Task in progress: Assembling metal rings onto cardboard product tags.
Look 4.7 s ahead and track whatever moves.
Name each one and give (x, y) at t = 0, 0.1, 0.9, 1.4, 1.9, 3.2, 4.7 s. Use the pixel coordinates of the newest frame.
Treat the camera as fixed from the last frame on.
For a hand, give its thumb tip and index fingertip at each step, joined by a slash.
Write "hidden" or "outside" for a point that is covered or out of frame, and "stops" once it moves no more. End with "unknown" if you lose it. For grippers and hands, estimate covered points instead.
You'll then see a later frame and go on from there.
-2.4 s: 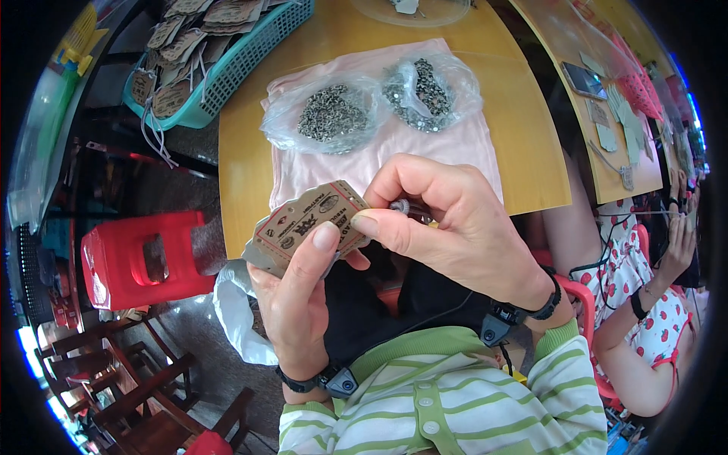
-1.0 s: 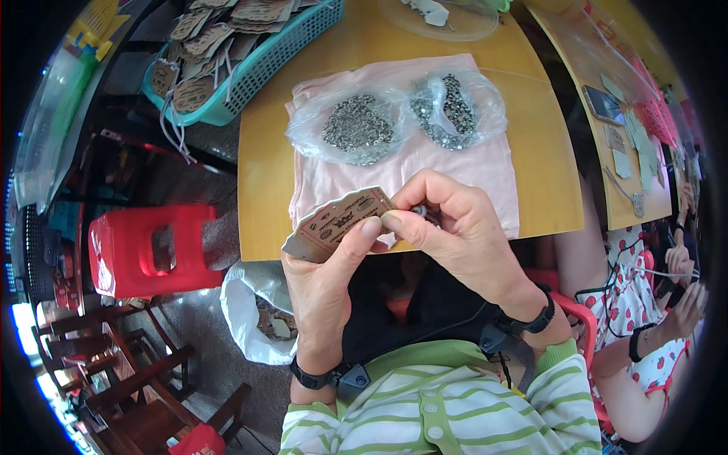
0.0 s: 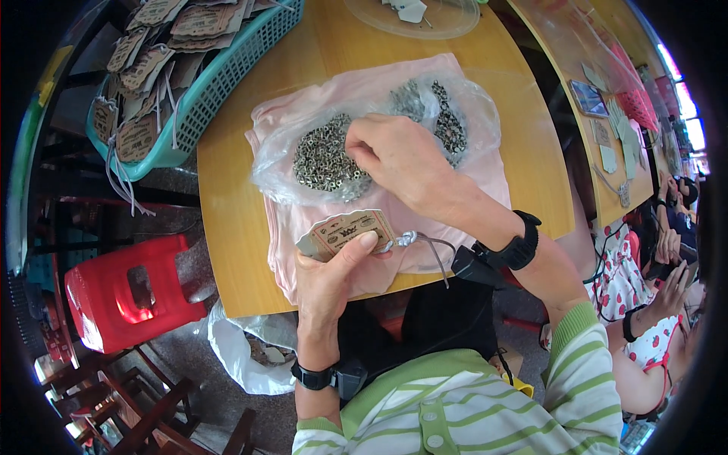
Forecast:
brown cardboard tag with string: (345, 233) (345, 233) (354, 251) (353, 249) (347, 244) (372, 244) (370, 320)
left hand: (370, 238)/(363, 218) (370, 237)/(363, 217) (379, 258)/(371, 240) (379, 258)/(367, 235) (368, 251)/(357, 228) (397, 249)/(392, 232) (391, 337)/(393, 319)
right hand: (357, 150)/(360, 144) (354, 152)/(356, 146) (419, 202)/(422, 193) (422, 212)/(417, 203) (419, 209)/(415, 198) (416, 216)/(417, 213) (377, 228)/(381, 223)

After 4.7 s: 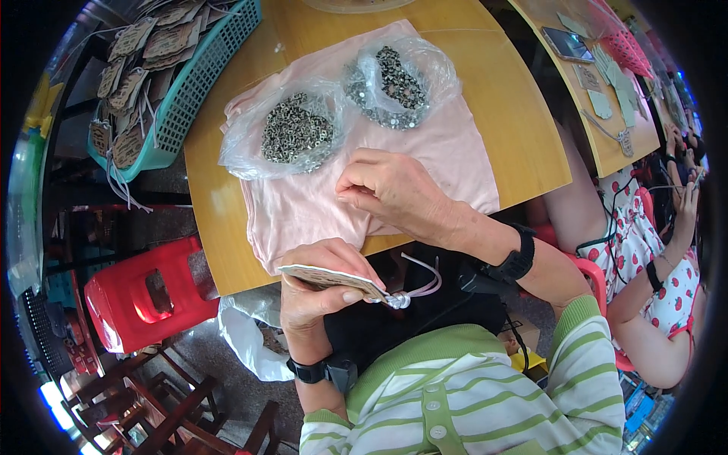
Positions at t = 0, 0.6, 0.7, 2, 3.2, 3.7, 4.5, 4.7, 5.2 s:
brown cardboard tag with string: (332, 281) (327, 220) (328, 214) (332, 196) (333, 196) (333, 204) (331, 202) (325, 202) (330, 206)
left hand: (356, 299)/(357, 280) (348, 226)/(341, 205) (352, 218)/(347, 202) (354, 193)/(350, 183) (358, 188)/(355, 179) (355, 191)/(350, 182) (352, 192)/(346, 182) (347, 195)/(343, 182) (354, 195)/(346, 184)
right hand: (347, 195)/(351, 190) (352, 179)/(359, 172) (360, 173)/(360, 168) (374, 168)/(367, 179) (378, 184)/(372, 178) (375, 188)/(370, 183) (371, 187)/(367, 180) (369, 185)/(365, 178) (370, 187)/(369, 187)

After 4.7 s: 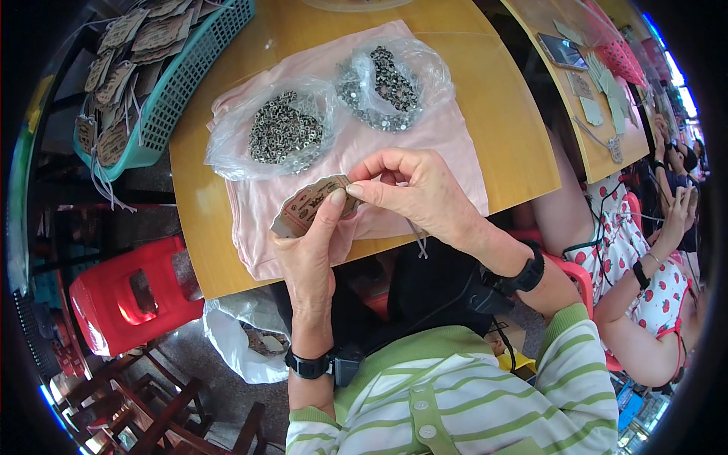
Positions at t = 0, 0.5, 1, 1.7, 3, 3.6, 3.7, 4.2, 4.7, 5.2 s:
brown cardboard tag with string: (313, 204) (318, 208) (307, 210) (308, 210) (327, 213) (338, 220) (337, 221) (335, 214) stops
left hand: (336, 197)/(332, 184) (343, 197)/(335, 186) (331, 205)/(322, 189) (334, 203)/(317, 190) (341, 207)/(333, 196) (341, 213)/(343, 205) (339, 215)/(344, 206) (335, 209)/(337, 200) stops
right hand: (359, 188)/(355, 180) (360, 190)/(359, 189) (356, 198)/(353, 192) (358, 203)/(363, 197) (366, 195)/(363, 189) (308, 136)/(309, 127) (311, 135)/(312, 130) (294, 133)/(298, 128) (323, 134)/(325, 128) (382, 154)/(375, 141)

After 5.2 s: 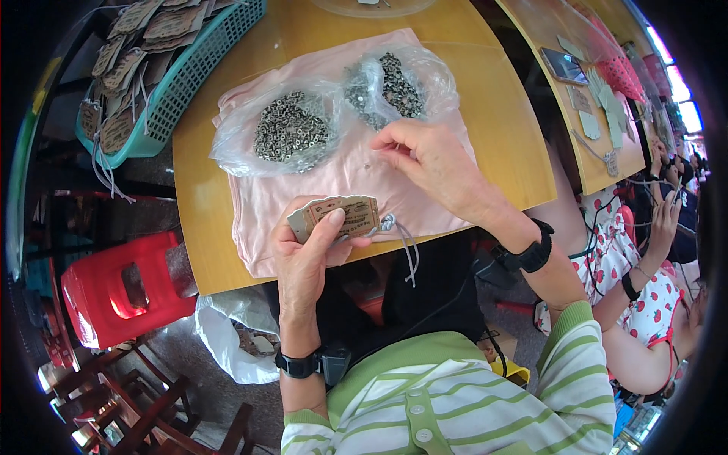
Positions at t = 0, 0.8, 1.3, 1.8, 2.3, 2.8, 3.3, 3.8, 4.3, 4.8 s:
brown cardboard tag with string: (334, 217) (336, 221) (340, 216) (343, 213) (342, 209) (346, 212) (355, 217) (348, 212) (340, 219) (341, 218)
small metal ring: (367, 166) (351, 179) (341, 186) (348, 188) (351, 185) hidden hidden hidden hidden hidden
left hand: (335, 212)/(335, 204) (337, 215)/(337, 205) (342, 209)/(336, 198) (343, 202)/(343, 194) (343, 200)/(339, 188) (345, 201)/(349, 193) (357, 211)/(362, 203) (349, 206)/(353, 199) (339, 211)/(341, 202) (338, 210)/(337, 200)
right hand: (386, 159)/(379, 146) (380, 167)/(380, 161) (354, 183)/(353, 183) (353, 187)/(358, 194) (360, 184)/(358, 191) (345, 157)/(347, 151) (291, 142)/(293, 136) (291, 124)/(301, 119) (379, 161)/(377, 153) (391, 161)/(389, 154)

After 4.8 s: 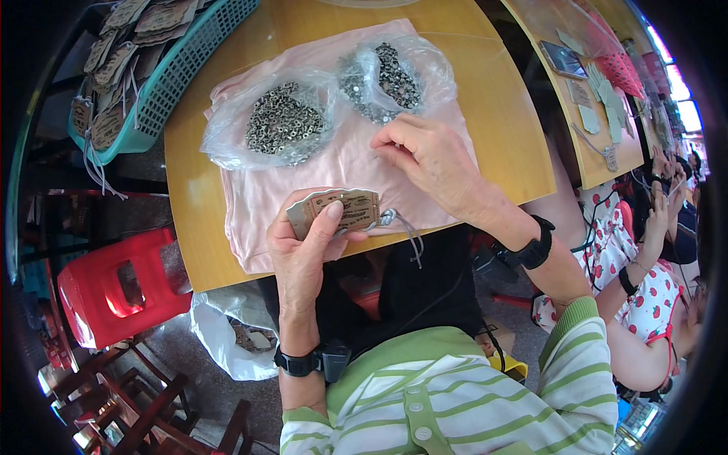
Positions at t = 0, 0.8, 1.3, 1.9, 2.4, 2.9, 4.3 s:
small metal ring: hidden hidden hidden (362, 160) (325, 184) stops
left hand: (332, 203)/(331, 193) (313, 200)/(317, 192) (322, 197)/(326, 192) (321, 198)/(324, 196) (323, 199)/(329, 200) (324, 196)/(331, 195) (308, 191)/(311, 183)
right hand: (386, 152)/(384, 145) (385, 156)/(387, 149) (386, 153)/(391, 150) (369, 157)/(371, 156) (326, 181)/(331, 186) (332, 183)/(336, 187) (363, 180)/(356, 180)

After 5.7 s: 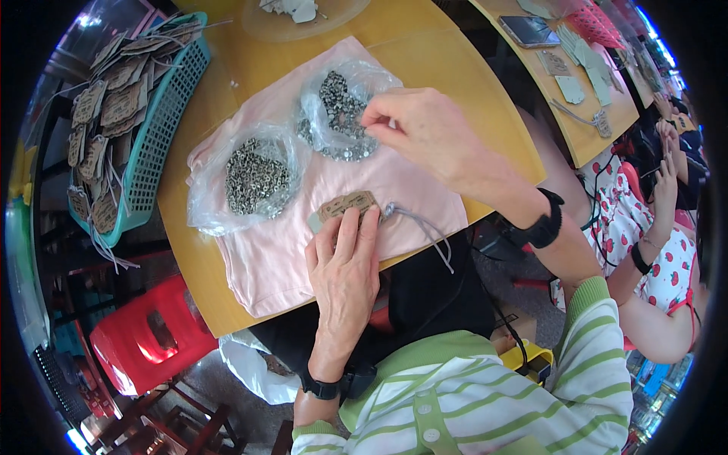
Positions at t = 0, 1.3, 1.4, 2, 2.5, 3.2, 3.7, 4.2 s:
clear plastic bag of metal caps: (344, 110) (350, 114) (349, 114) (348, 114) (325, 116) (345, 111) stops
right hand: (376, 131)/(379, 127) (382, 80)/(383, 67) (373, 72)/(370, 53) (322, 108)/(323, 100) (315, 123)/(305, 110) (340, 120)/(341, 115) (351, 127)/(356, 123) (410, 181)/(407, 174)

